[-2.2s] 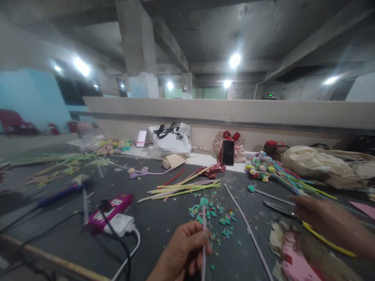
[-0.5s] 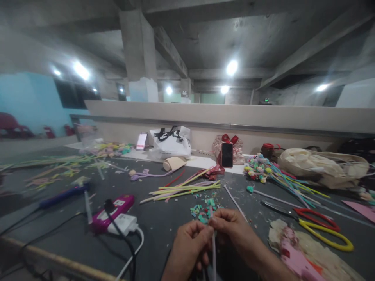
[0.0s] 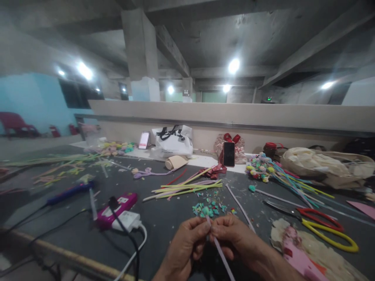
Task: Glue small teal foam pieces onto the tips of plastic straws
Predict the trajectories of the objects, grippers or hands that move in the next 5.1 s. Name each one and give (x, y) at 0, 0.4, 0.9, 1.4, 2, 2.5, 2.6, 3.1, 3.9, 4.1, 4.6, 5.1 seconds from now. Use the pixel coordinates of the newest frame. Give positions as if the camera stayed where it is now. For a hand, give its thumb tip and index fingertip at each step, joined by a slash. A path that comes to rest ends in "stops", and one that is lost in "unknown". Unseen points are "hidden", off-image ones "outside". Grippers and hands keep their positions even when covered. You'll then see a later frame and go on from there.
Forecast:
lilac straw with teal foam tip: (219, 247) (212, 238) (233, 237) (188, 239) (202, 240) (190, 242) (190, 242) (194, 243) (188, 240) (190, 240) (184, 242) (179, 242)
left hand: (210, 223)/(210, 232) (198, 206)/(196, 214) (213, 198)/(211, 202) (191, 199)/(191, 203) (204, 201)/(203, 207) (192, 205)/(193, 209) (192, 205)/(193, 209) (193, 205)/(195, 211) (188, 203)/(189, 207) (189, 204)/(189, 208) (183, 203)/(185, 205) (178, 201)/(179, 204)
right hand: (210, 228)/(214, 244) (215, 218)/(219, 227) (212, 224)/(214, 227) (228, 218)/(222, 218) (224, 213)/(228, 221) (219, 221)/(213, 224) (214, 221)/(208, 224) (195, 238)/(199, 244) (219, 203)/(217, 205) (201, 243)/(193, 204) (259, 167)/(258, 172) unknown

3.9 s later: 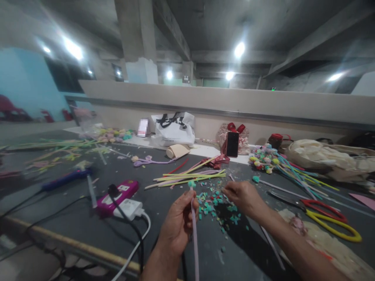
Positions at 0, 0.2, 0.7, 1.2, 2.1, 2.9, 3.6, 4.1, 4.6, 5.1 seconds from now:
lilac straw with teal foam tip: (195, 230) (197, 231) (192, 233) (187, 233) (186, 231) (184, 227) (183, 226) (184, 229) (188, 233) (189, 235)
left hand: (194, 193)/(195, 196) (195, 194)/(195, 198) (189, 193)/(191, 195) (184, 191)/(185, 194) (182, 190)/(184, 192) (185, 191)/(187, 193) (182, 192)/(185, 193) (186, 191)/(189, 193) (192, 192)/(195, 195) (194, 193)/(196, 195)
right hand: (225, 193)/(222, 195) (207, 232)/(198, 194) (277, 157)/(275, 163) unknown

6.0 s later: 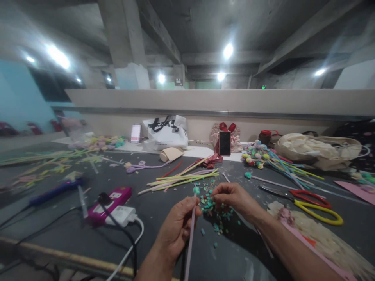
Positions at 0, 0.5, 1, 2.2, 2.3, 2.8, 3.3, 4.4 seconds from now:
lilac straw with teal foam tip: (192, 233) (195, 231) (205, 232) (198, 230) (199, 230) (200, 231) (202, 233) (203, 233)
left hand: (196, 199)/(199, 203) (199, 201)/(202, 205) (205, 205)/(206, 208) (198, 200)/(197, 204) (201, 202)/(199, 205) (201, 203)/(198, 209) (207, 206)/(202, 213) (205, 204)/(205, 213)
right hand: (215, 198)/(214, 199) (211, 205)/(212, 206) (207, 201)/(208, 203) (217, 197)/(213, 195) (210, 201)/(205, 196) (222, 186)/(222, 194) (207, 206)/(207, 209) (208, 202)/(210, 206)

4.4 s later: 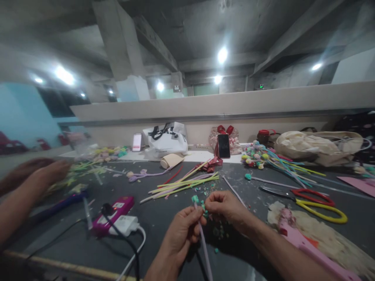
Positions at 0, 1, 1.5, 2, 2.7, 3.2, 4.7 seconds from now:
pink hot glue gun: (299, 240) (299, 240) (299, 240) (299, 240) (299, 240) (299, 240) (311, 235)
left hand: (203, 209)/(204, 218) (207, 214)/(207, 233) (205, 211)/(207, 228) (204, 210)/(205, 224) (205, 209)/(204, 224) (205, 210)/(205, 225) (208, 211)/(207, 226)
right hand: (206, 207)/(209, 211) (208, 210)/(208, 215) (210, 207)/(211, 211) (209, 210)/(210, 213) (208, 212)/(207, 214) (279, 225)/(287, 242) (312, 237)/(308, 237)

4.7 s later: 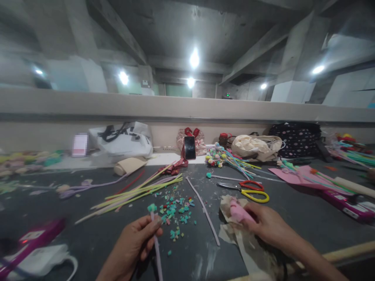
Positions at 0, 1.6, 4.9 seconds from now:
lilac straw with teal foam tip: (156, 244) (237, 234) (175, 244)
pink hot glue gun: (245, 217) (269, 218) hidden
left hand: (162, 217)/(161, 232) (232, 200)/(227, 206) (183, 216)/(183, 228)
right hand: (245, 219)/(244, 220) (263, 215)/(259, 224) unknown

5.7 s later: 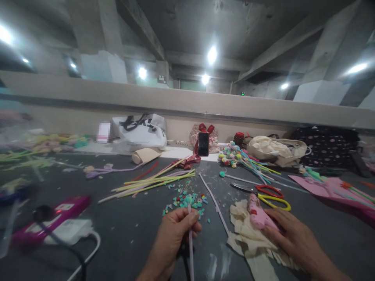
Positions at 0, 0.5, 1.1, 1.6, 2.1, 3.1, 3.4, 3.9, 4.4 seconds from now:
lilac straw with teal foam tip: (190, 238) (190, 238) (190, 239) (190, 242) (186, 238) (189, 245) stops
left hand: (199, 211)/(198, 221) (201, 217)/(199, 228) (204, 220)/(204, 236) (206, 221)/(202, 242) (200, 214)/(198, 231) (206, 228)/(202, 245) (207, 231)/(201, 246) (206, 233)/(201, 247) (206, 228)/(207, 244)
right hand: (265, 227)/(261, 213) (235, 232)/(231, 231) (209, 226)/(210, 232) (209, 213)/(209, 218) (206, 219)/(204, 224) (207, 215)/(207, 219) (205, 216)/(207, 220) (204, 213)/(210, 220) (210, 209)/(207, 215)

